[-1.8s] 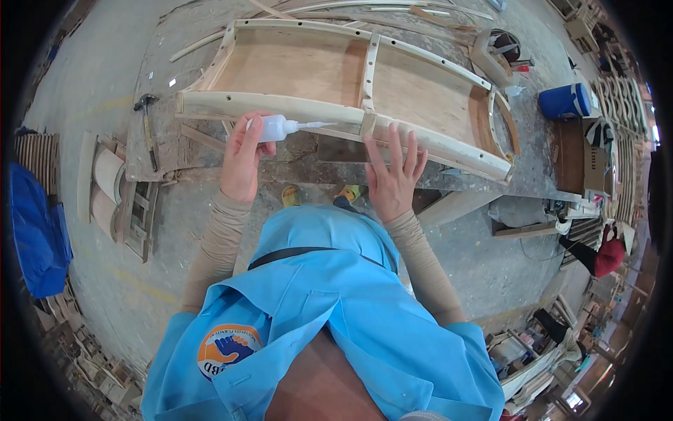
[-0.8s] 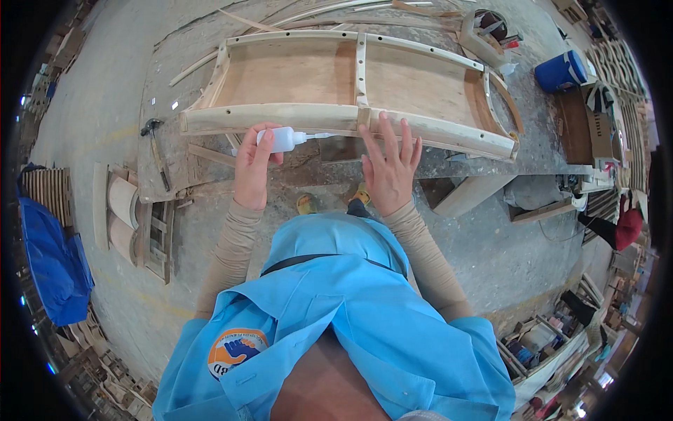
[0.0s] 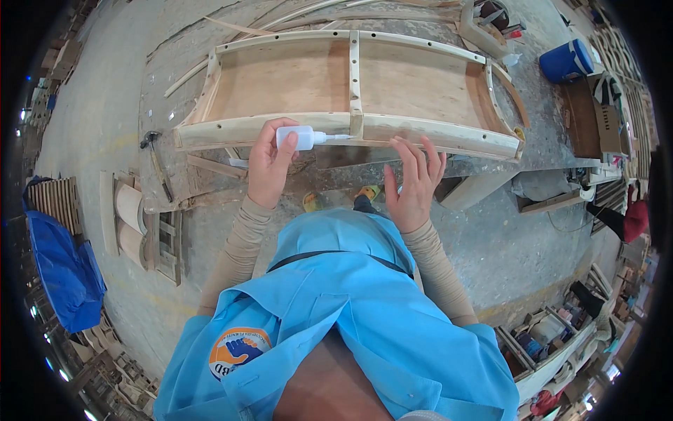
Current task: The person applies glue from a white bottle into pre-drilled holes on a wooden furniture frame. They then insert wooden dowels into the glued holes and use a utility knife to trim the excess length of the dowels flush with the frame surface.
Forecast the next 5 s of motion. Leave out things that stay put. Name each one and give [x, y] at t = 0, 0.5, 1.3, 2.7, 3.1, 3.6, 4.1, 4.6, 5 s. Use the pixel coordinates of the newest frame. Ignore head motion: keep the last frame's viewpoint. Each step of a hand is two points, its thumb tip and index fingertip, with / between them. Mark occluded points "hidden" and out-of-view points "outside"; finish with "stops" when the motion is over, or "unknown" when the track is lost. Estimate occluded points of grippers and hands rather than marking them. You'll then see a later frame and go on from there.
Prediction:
white glue bottle: [300, 138] [293, 136] [307, 138] [262, 136] [253, 145] [259, 135] [266, 131] [291, 108] [319, 100]
left hand: [294, 133]/[297, 127] [286, 130]/[292, 126] [305, 136]/[302, 126] [239, 132]/[259, 124] [231, 143]/[247, 133] [234, 132]/[250, 125] [241, 129]/[259, 122] [268, 99]/[289, 97] [296, 88]/[315, 89]
right hand: [391, 169]/[391, 146] [367, 155]/[371, 142] [390, 150]/[412, 108] [502, 9]/[502, 9] [486, 6]/[488, 6] [484, 29]/[489, 30] [497, 35]/[498, 35] [524, 106]/[521, 107] [521, 129]/[518, 131]

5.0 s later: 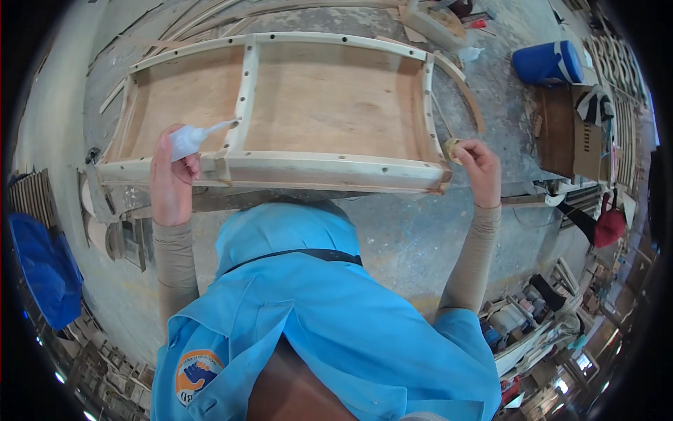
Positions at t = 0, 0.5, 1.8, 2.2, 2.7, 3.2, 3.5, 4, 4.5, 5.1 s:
white glue bottle: [187, 141] [209, 122] [225, 102] [245, 96] [364, 105] [407, 126] [412, 129] stops
left hand: [161, 136]/[186, 127] [180, 114]/[205, 106] [202, 89]/[227, 89] [224, 80]/[248, 82] [360, 93]/[366, 92] [412, 119]/[409, 117] [419, 124]/[412, 118] [420, 133]/[417, 122] stops
right hand: [458, 150]/[456, 150] [449, 166]/[450, 162] [455, 190]/[445, 167] [465, 194]/[448, 164] [461, 188]/[449, 164] [436, 196]/[482, 166] [413, 199]/[473, 169] [413, 199]/[472, 166] stops

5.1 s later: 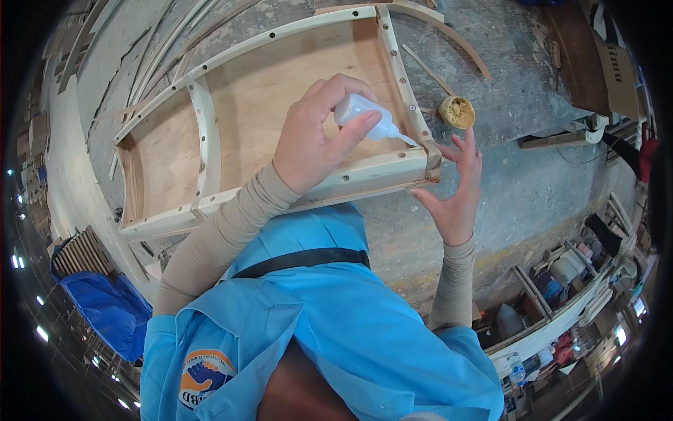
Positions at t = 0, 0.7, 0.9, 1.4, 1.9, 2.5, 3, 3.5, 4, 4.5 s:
white glue bottle: [367, 118] [310, 107] [266, 113] [202, 133] [220, 137] [242, 158] [248, 162] [243, 167] stops
left hand: [371, 118]/[365, 103] [292, 88]/[311, 92] [238, 97]/[263, 97] [176, 128]/[200, 119] [191, 130]/[219, 120] [212, 148]/[242, 139] [215, 151]/[245, 141] [215, 157]/[243, 149] stops
right hand: [406, 190]/[470, 128] [476, 106]/[474, 74] outside outside [488, 61]/[486, 61] [439, 175]/[441, 172] [437, 175]/[441, 173] [431, 175]/[435, 176] [428, 173]/[433, 168] [406, 191]/[416, 169]

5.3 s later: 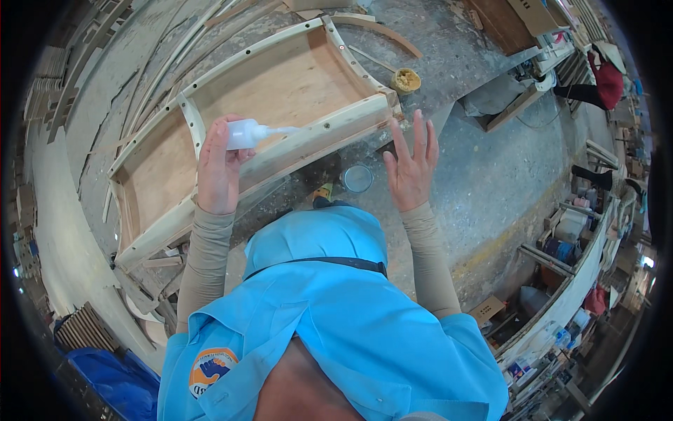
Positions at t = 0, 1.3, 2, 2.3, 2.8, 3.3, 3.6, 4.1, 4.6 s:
white glue bottle: [243, 134] [241, 134] [235, 136] [190, 149] [158, 178] [166, 161] [188, 150] [212, 160] [217, 162]
left hand: [219, 125]/[241, 120] [217, 126]/[239, 121] [209, 128]/[234, 122] [165, 151]/[186, 137] [138, 184]/[154, 169] [145, 165]/[162, 151] [164, 147]/[185, 136] [186, 154]/[209, 142] [191, 156]/[216, 145]
right hand: [387, 151]/[393, 120] [378, 140]/[385, 108] [376, 115]/[383, 79] [347, 14]/[349, 7] outside outside [411, 85]/[412, 82] [391, 107]/[395, 105] [378, 140]/[384, 109]

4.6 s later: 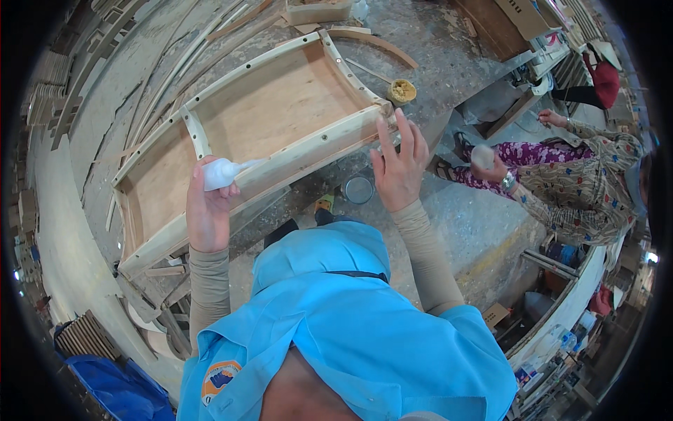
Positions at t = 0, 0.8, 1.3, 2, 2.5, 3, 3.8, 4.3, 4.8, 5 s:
white glue bottle: [220, 174] [224, 169] [235, 156] [235, 151] [236, 149] [237, 153] [236, 158] stops
left hand: [195, 167]/[218, 157] [200, 162]/[223, 151] [211, 148]/[233, 143] [208, 142]/[233, 139] [213, 141]/[235, 138] [212, 144]/[235, 140] [210, 149]/[234, 145] stops
right hand: [375, 151]/[380, 120] [367, 145]/[386, 109] [364, 146]/[377, 109] [370, 149]/[384, 112] [382, 152]/[390, 119] [393, 146]/[391, 128] [391, 143]/[382, 131] [383, 145]/[372, 134] [386, 142]/[379, 131] [408, 136]/[401, 123]

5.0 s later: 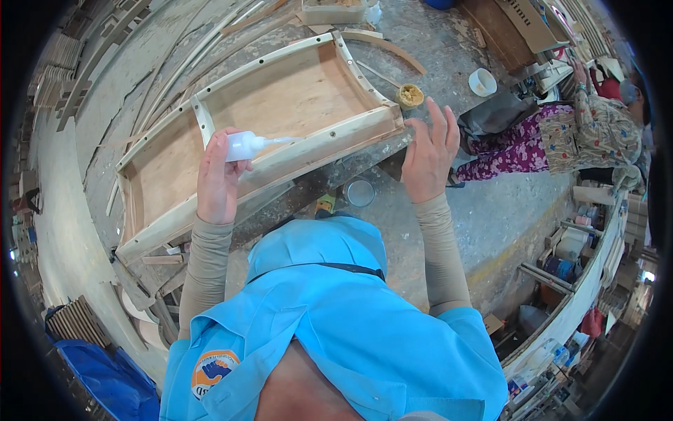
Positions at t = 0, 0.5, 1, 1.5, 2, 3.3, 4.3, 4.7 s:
white glue bottle: [243, 145] [272, 121] [320, 112] [342, 110] [346, 111] [346, 97] [114, 284] [134, 340]
claw hammer: [135, 276] [135, 276] [135, 276] [135, 276] [135, 276] [135, 276] [135, 276] [126, 265]
left hand: [219, 136]/[241, 133] [258, 110]/[275, 109] [317, 102]/[320, 100] [344, 105]/[340, 100] [348, 110]/[342, 101] [350, 98]/[344, 86] [110, 294]/[108, 282] [132, 349]/[132, 338]
right hand: [414, 138]/[409, 125] [420, 145]/[414, 122] [429, 145]/[441, 117] [381, 158]/[436, 123] unknown

